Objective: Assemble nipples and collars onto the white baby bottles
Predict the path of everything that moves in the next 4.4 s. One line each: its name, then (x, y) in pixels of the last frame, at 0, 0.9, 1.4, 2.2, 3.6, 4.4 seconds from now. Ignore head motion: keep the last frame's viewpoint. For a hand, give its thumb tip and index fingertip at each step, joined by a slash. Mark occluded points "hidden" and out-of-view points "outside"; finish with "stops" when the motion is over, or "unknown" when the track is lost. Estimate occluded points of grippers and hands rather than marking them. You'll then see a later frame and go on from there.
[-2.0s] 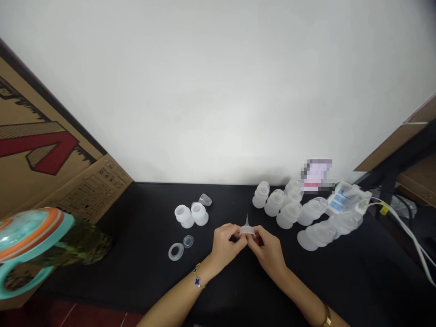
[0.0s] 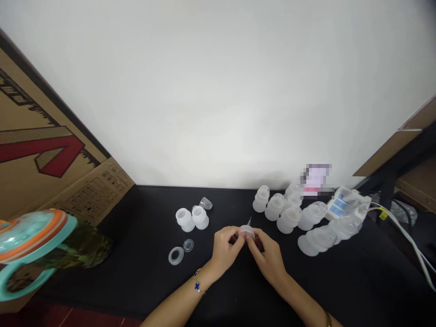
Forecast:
left hand: (243, 232)/(247, 237) (245, 233)/(248, 236) (245, 234)/(243, 243) (245, 235)/(242, 245) (241, 234)/(243, 230) (242, 236)/(244, 234)

